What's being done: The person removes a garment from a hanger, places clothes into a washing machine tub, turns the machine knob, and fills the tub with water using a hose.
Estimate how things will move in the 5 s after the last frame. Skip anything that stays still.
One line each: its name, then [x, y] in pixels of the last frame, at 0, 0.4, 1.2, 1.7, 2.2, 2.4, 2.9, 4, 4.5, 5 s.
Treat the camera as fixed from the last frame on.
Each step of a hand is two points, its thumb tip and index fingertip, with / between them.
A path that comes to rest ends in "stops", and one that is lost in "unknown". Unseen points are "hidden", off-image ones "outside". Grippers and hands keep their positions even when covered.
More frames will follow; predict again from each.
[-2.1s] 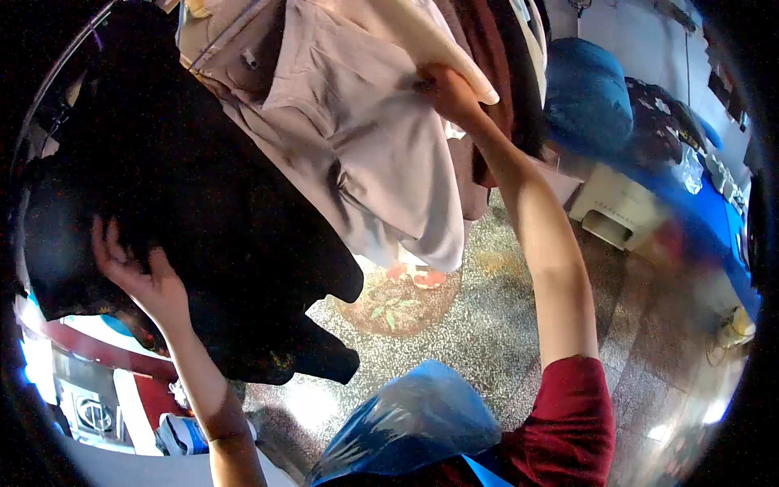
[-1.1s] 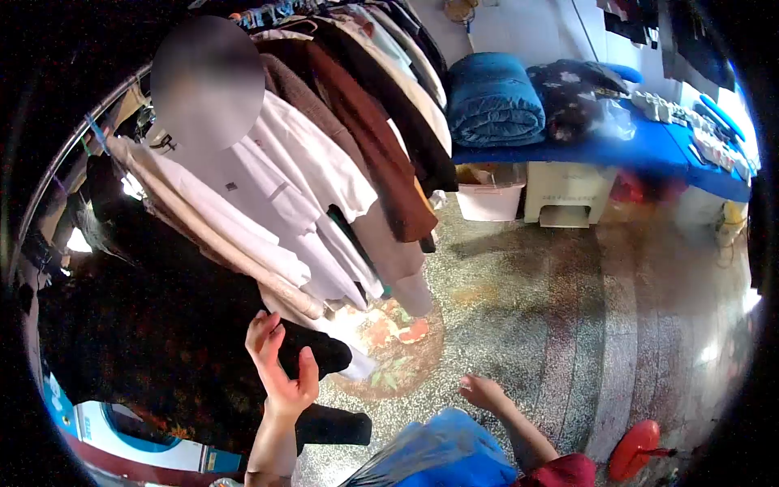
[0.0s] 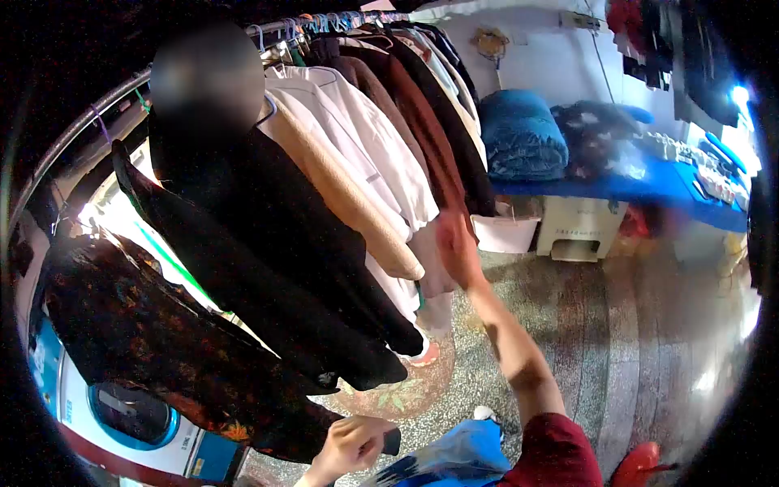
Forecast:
white sweatshirt: [359, 158] [326, 139] [332, 155] [362, 144] stops
left hand: [380, 435]/[392, 424] [460, 264]/[461, 237] [339, 192]/[297, 171] [417, 343]/[409, 316] outside outside outside [544, 404]/[542, 395] [481, 356]/[477, 358] [319, 296]/[244, 312]
right hand: [437, 237]/[445, 220] [372, 194]/[370, 184] [383, 148]/[372, 136] [407, 188]/[398, 189] [462, 391]/[461, 391] [439, 403]/[438, 398] [502, 428]/[500, 426] [604, 404]/[606, 404] [573, 359]/[571, 365] [502, 352]/[497, 351]

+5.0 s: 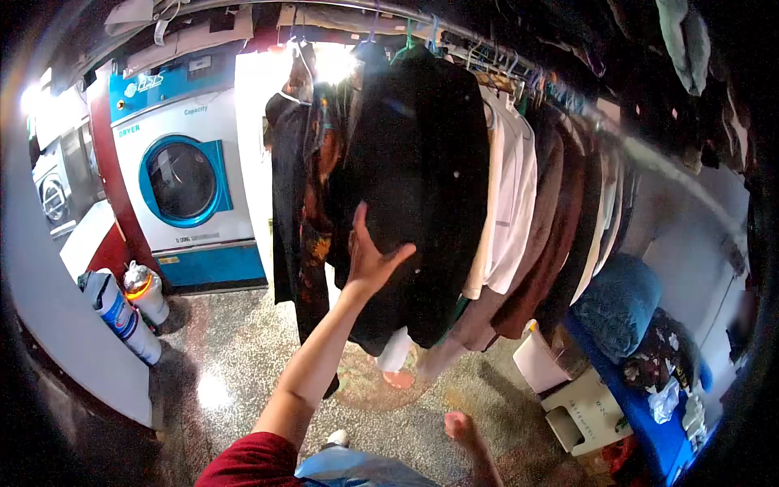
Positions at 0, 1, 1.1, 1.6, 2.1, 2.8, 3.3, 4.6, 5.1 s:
black cardigan: [426, 201] [418, 184] [418, 184] [422, 194] [401, 190] [470, 274] [567, 369] [588, 399] [603, 398]
green hanger: [409, 43] [409, 43] [409, 43] [412, 49] [399, 54] [553, 203] [675, 320] [696, 333] [700, 310]
dark floral garment: [316, 207] [277, 179] [377, 186] stops
left hand: [411, 245]/[359, 207] [311, 254]/[306, 235] [336, 238]/[334, 213] [395, 80]/[398, 85] [339, 77]/[351, 81] [418, 193]/[423, 175] [536, 253]/[546, 219] [643, 236]/[636, 226] [668, 233]/[672, 221]
right hand: [451, 417]/[448, 413] [459, 254]/[468, 240] [443, 238]/[445, 229] [441, 62]/[454, 64] [421, 66]/[429, 67] [615, 307]/[622, 300] [678, 439]/[683, 431] unknown

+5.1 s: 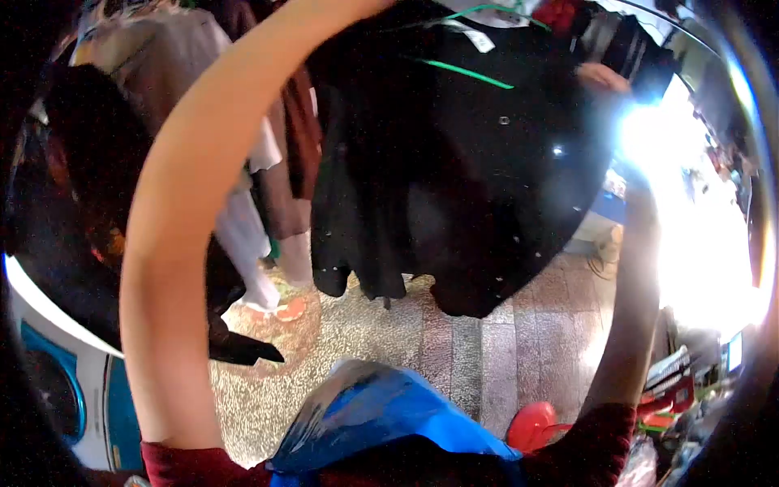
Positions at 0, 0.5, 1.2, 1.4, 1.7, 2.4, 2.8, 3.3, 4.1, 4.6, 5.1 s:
black cardigan: [450, 164] [451, 149] [455, 195] [470, 201] [491, 195] [448, 191] [388, 174] [259, 180] [135, 180] [110, 186] [139, 238]
green hanger: [493, 30] [517, 48] [525, 77] [517, 74] [544, 67] [483, 66] [402, 22] [182, 33] hidden hidden [70, 128]
dark floral garment: [79, 243] [79, 243] [79, 243] [79, 243] [79, 243] [79, 243] [79, 243] [79, 243] [29, 241] [25, 254] hidden
left hand: outside [372, 3]/outside [412, 39]/[397, 45] [436, 42]/[414, 51] [450, 48]/[425, 54] [384, 61]/[369, 55] [314, 48]/[304, 41] [137, 119]/[140, 110] [76, 266]/[65, 261] [67, 259]/[52, 246] [85, 255]/[45, 246]
right hand: [585, 80]/[580, 71] [592, 87]/[593, 80] [600, 131]/[599, 125] [589, 128]/[591, 121] [602, 129]/[603, 125] [578, 146]/[582, 135] [424, 26]/[419, 32] [252, 7]/[261, 15] unknown

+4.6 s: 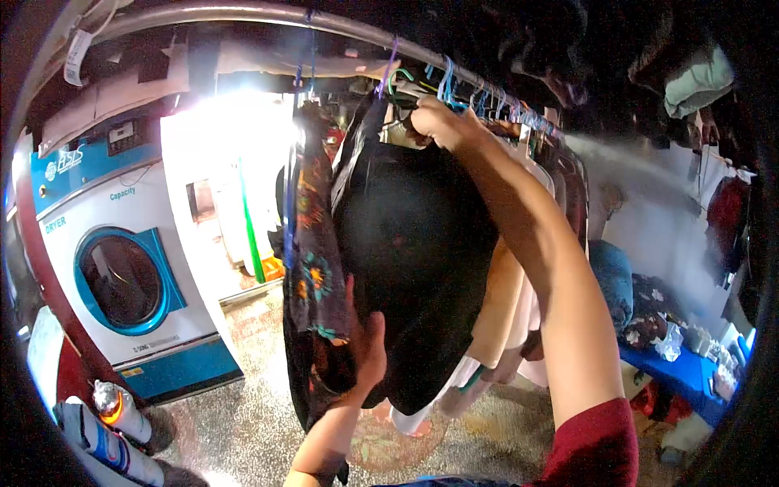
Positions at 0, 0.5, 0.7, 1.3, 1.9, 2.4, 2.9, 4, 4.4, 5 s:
black cardigan: [414, 268] [469, 351] [478, 350] [438, 326] [555, 448] [577, 477] outside [562, 484] [571, 478] [576, 470]
green hanger: [402, 116] [490, 225] [482, 215] [464, 218] [650, 399] [692, 431] hidden [632, 483] [655, 471] [645, 431]
dark floral garment: [319, 262] [288, 243] [278, 236] [256, 245] [327, 329] stops
left hand: [379, 314]/[349, 280] [393, 321]/[369, 287] [384, 334]/[363, 296] [363, 367]/[350, 338] [555, 380]/[567, 362] [623, 416]/[631, 405] [637, 450]/[639, 440] [627, 458]/[652, 452] [640, 453]/[669, 437] [624, 421]/[643, 412]
right hand: [398, 120]/[400, 124] [498, 237]/[500, 250] [495, 207]/[494, 220] [479, 230]/[471, 218] [657, 403]/[658, 387] unknown

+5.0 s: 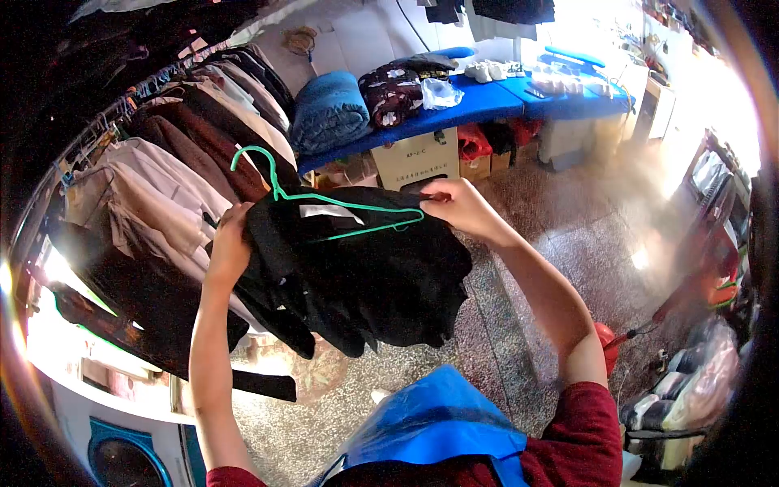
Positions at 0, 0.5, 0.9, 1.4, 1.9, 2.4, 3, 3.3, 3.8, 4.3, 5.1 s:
black cardigan: [359, 268] [351, 271] [345, 259] [278, 266] [194, 228] [171, 218] [146, 279] [137, 307] [137, 307] hidden hidden
green hanger: [304, 209] [289, 213] [269, 169] [181, 203] [61, 200] [55, 198] hidden hidden hidden hidden hidden
dark floral garment: [134, 341] [134, 341] [134, 341] [134, 341] [99, 300] [83, 211] [83, 211] [83, 211] hidden hidden hidden
left hand: [248, 229]/[258, 208] [251, 248]/[255, 222] [216, 243]/[213, 235] [146, 243]/[151, 235] [165, 322]/[159, 319] [234, 383]/[244, 375] [232, 422]/[239, 419] [191, 428]/[197, 423] [142, 402]/[144, 401] [127, 381]/[131, 384] [98, 373]/[100, 377]
right hand: [422, 209]/[421, 198] [342, 208]/[339, 192] [312, 153]/[317, 143] [211, 181]/[213, 173] [72, 177]/[77, 168] [66, 199]/[72, 188] [156, 372]/[149, 370] [231, 395]/[233, 393] [218, 380]/[223, 379] [151, 351]/[152, 352] [105, 364]/[107, 365]

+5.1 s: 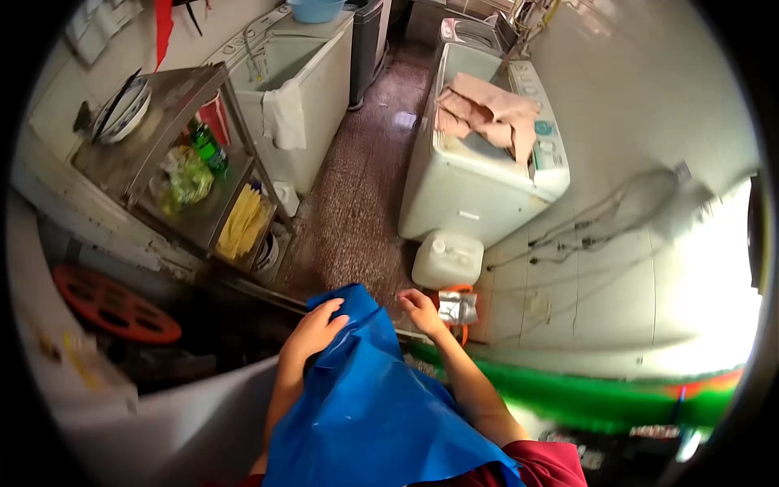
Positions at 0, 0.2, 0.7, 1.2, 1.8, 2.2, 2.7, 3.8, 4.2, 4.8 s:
pink garment: [489, 116] [489, 116] [489, 116] [489, 116] [489, 116] [489, 116] [490, 116] [478, 72] [481, 80] [482, 48]
left hand: [344, 319]/[338, 302] [316, 247]/[313, 242] [365, 69]/[364, 68] [376, 46]/[377, 46] [427, 31]/[429, 33] [438, 38]/[443, 41] [433, 39]/[438, 42] [432, 44]/[436, 47] [418, 41]/[422, 44] [463, 20]/[468, 19]
right hand: [402, 301]/[400, 299] [380, 220]/[376, 218] [414, 75]/[410, 75] [422, 31]/[421, 34] [432, 26]/[431, 31] [432, 32]/[434, 39] [489, 106]/[489, 118] [477, 55]/[478, 63] [477, 63]/[476, 68] [473, 24]/[474, 27]

